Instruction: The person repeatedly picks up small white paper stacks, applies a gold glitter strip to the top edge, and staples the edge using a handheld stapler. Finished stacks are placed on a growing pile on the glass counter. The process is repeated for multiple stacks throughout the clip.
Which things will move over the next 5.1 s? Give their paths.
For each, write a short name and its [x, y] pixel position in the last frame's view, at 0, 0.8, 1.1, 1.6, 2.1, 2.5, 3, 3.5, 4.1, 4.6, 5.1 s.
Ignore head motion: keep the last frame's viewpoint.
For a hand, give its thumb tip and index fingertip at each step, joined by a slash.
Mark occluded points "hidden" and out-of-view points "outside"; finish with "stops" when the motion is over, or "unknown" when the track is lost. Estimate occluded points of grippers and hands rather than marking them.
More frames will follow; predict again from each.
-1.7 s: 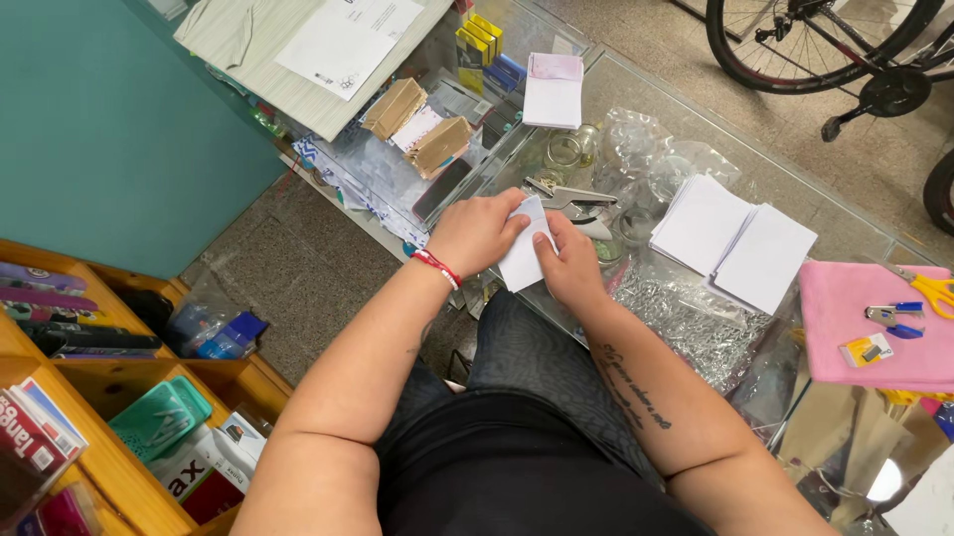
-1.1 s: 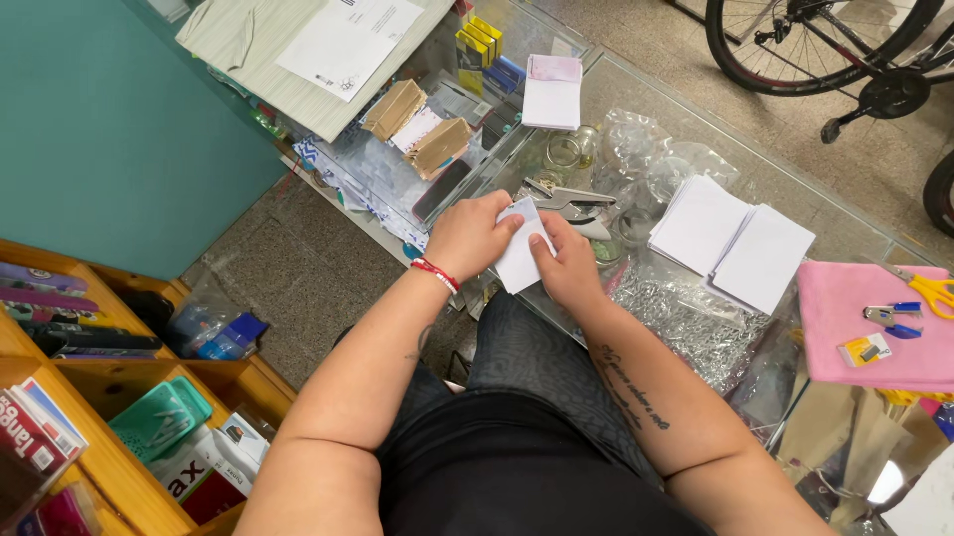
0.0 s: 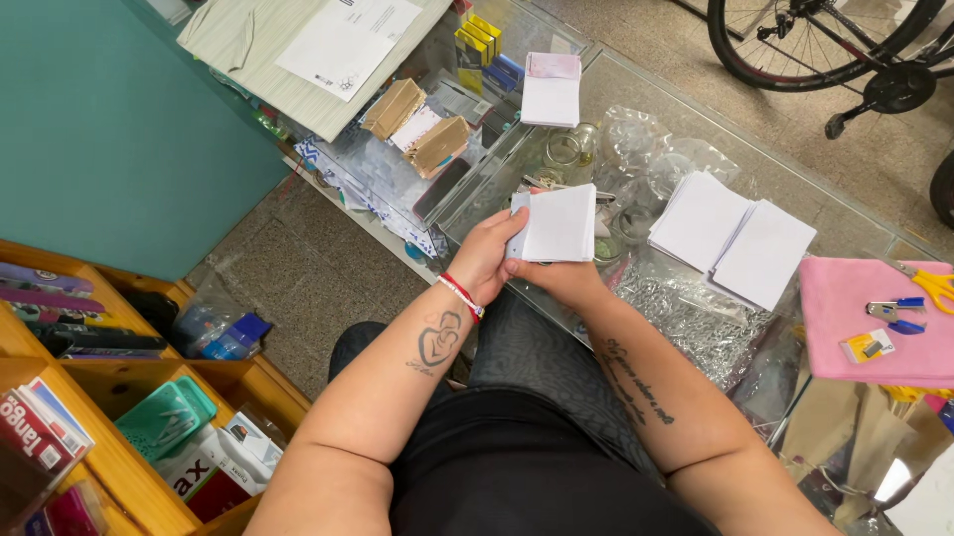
white paper stack with pale blue strip: [555, 225] [523, 190] [511, 186] [478, 159] [486, 150] [503, 150] [508, 148] [490, 141] [499, 151] [516, 169] [541, 197]
metal plier stapler: [601, 198] [601, 198] [601, 198] [539, 207] [527, 212] [541, 211] [547, 209] [541, 212] [534, 221] [534, 225] [557, 210]
left hand: [528, 205]/[535, 209] [520, 227]/[514, 221] [515, 226]/[513, 222] [495, 197]/[488, 195] [504, 187]/[497, 188] [520, 191]/[511, 192] [525, 194]/[518, 193] [509, 189]/[499, 184] [497, 191]/[486, 177] [496, 211]/[484, 183] [511, 210]/[527, 197]
right hand: [494, 253]/[513, 218] [548, 219]/[546, 217] [543, 212]/[539, 200] [531, 224]/[562, 189] [525, 228]/[538, 202] [539, 218]/[535, 224] [544, 216]/[546, 233] [532, 226]/[540, 200] [523, 244]/[545, 207] [521, 243]/[545, 199] [554, 206]/[547, 192]

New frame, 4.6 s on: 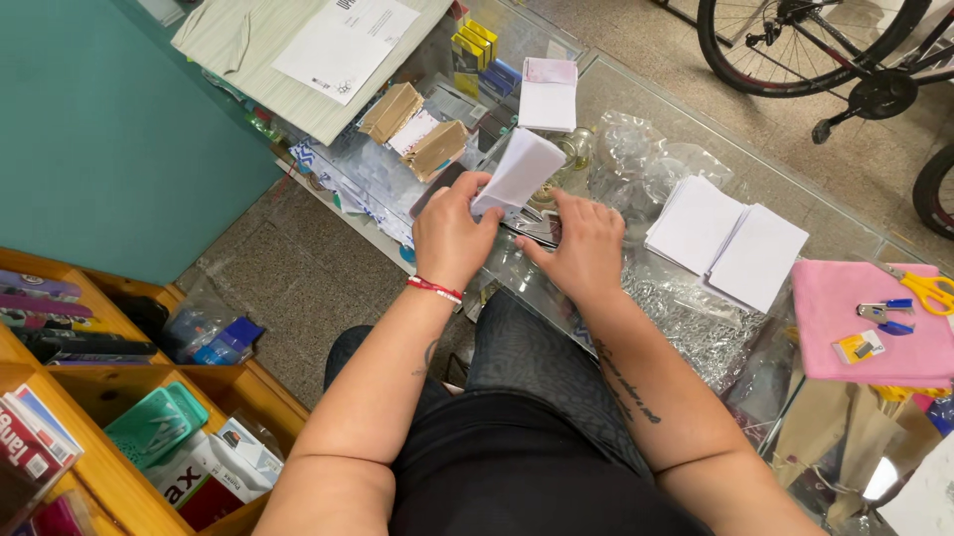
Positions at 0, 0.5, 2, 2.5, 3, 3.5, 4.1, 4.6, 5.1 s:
white paper stack with pale blue strip: [517, 173] [543, 200] [551, 95] stops
metal plier stapler: [537, 228] [566, 205] stops
white paper stack: hidden hidden hidden hidden hidden [686, 222] [577, 253] [579, 241] [579, 238]
left hand: [498, 214]/[486, 187] [514, 213]/[530, 201] [554, 248]/[540, 253] [555, 247]/[558, 244] [556, 247]/[557, 245] [554, 248]/[563, 236] [585, 265]/[596, 257] [578, 251]/[582, 233] [576, 253]/[578, 234]
right hand: [522, 246]/[546, 202] [555, 209]/[549, 196] [559, 135]/[574, 142] [714, 234]/[720, 192] [717, 233]/[717, 186] [717, 218]/[718, 201] [590, 263]/[583, 231] [699, 224]/[708, 184] [698, 226]/[709, 201]

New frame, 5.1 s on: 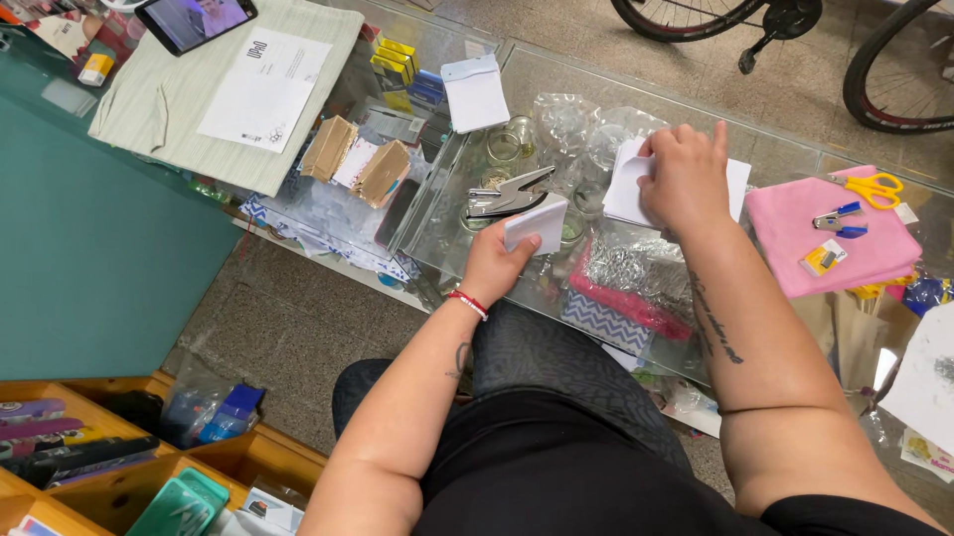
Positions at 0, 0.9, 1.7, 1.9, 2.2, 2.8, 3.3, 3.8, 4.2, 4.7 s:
right hand: [645, 184]/[648, 158] [553, 205]/[524, 193] [549, 211]/[535, 208] [553, 209]/[536, 207] [565, 219]/[545, 199] [540, 214]/[537, 200] [555, 209]/[548, 193] [624, 184]/[616, 168] [712, 184]/[705, 154] [711, 194]/[711, 170]

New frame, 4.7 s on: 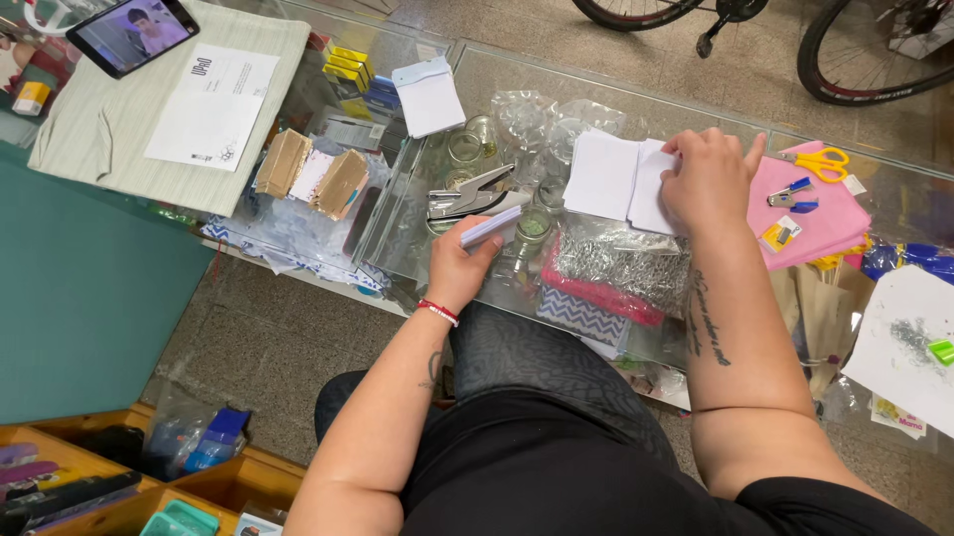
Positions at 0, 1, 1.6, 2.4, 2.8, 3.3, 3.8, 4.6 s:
white paper stack: [490, 228] [491, 230] [491, 228] [492, 232] [497, 237] [458, 220] [435, 226] [429, 213]
left hand: [498, 241]/[498, 224] [498, 242]/[499, 225] [497, 241]/[498, 224] [498, 241]/[497, 228] [494, 247]/[491, 241] [468, 238]/[460, 232] [445, 241]/[410, 210] [426, 226]/[424, 216]
right hand: [669, 181]/[667, 157] [665, 179]/[666, 153] [664, 177]/[668, 162] [678, 171]/[675, 161] [553, 201]/[545, 191] [489, 204]/[484, 160] [457, 218]/[438, 200] [450, 216]/[433, 196]

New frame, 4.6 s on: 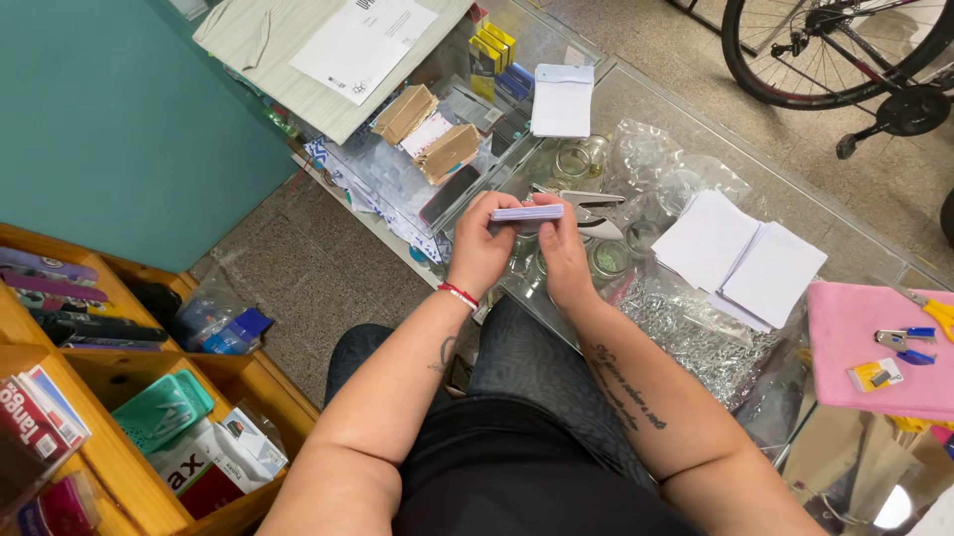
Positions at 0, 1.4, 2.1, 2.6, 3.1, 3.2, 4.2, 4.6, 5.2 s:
metal plier stapler: [586, 213] [586, 213] [586, 213] [586, 213] [586, 213] [586, 213] [586, 213] [586, 213] [549, 211]
white paper stack: [528, 213] [526, 217] [517, 230] [514, 238] [517, 239] [516, 239] [528, 223] [520, 198] [477, 163]
gold glitter strip: hidden [457, 140] [498, 184] [502, 202] [507, 202] [506, 202] [497, 225] [501, 228] [487, 198]
left hand: [519, 224]/[522, 214] [438, 154]/[438, 141] [474, 174]/[483, 168] [499, 194]/[502, 184] [509, 212]/[508, 200] [510, 212]/[508, 201] [513, 212]/[500, 216] [500, 222]/[498, 219] [478, 198]/[474, 186]
right hand: [549, 224]/[538, 198] [544, 221]/[542, 202] [538, 230]/[532, 205] [530, 234]/[535, 184] [531, 238]/[536, 188] [530, 238]/[534, 189] [554, 209]/[551, 198] [597, 198]/[588, 176] [541, 232]/[574, 193]

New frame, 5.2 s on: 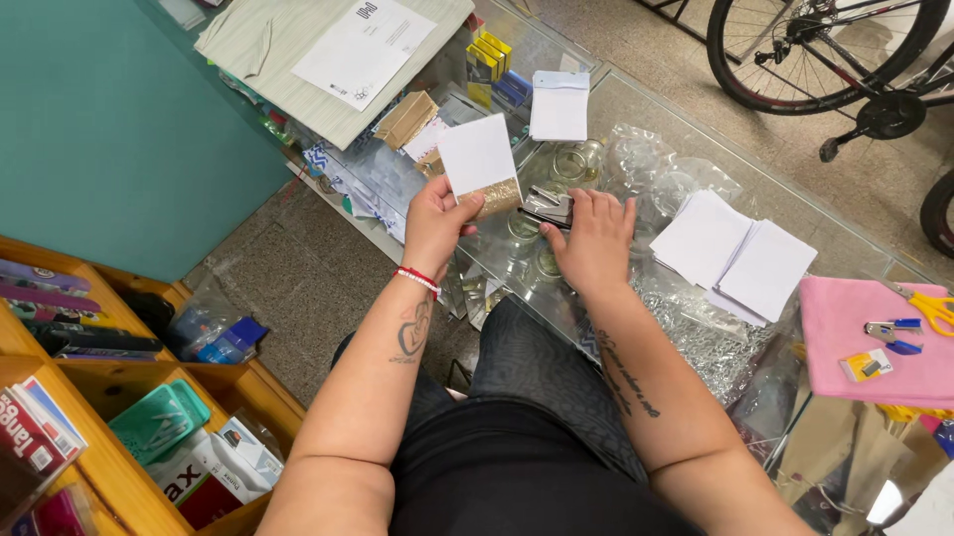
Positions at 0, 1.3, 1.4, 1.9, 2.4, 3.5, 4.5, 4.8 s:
metal plier stapler: [552, 208] [545, 217] [546, 218] [550, 212] [550, 211] [564, 203] [531, 222] [530, 225]
white paper stack: [480, 164] [512, 151] [515, 153] [521, 148] [516, 148] [539, 141] [485, 133] [490, 143]
gold glitter strip: [490, 198] [536, 183] [539, 184] [546, 182] [544, 181] [552, 182] [496, 169] [490, 181]
left hand: [482, 197]/[477, 186] [520, 186]/[508, 186] [522, 187]/[510, 189] [530, 186]/[521, 183] [526, 184]/[516, 185] [576, 229]/[566, 223] [484, 178]/[484, 163] [479, 180]/[470, 161]
right hand: [541, 232]/[573, 193] [538, 229]/[540, 208] [540, 227]/[541, 212] [546, 221]/[540, 231] [546, 220]/[539, 225] [570, 209]/[556, 235] [521, 244]/[550, 214] [521, 248]/[548, 213]

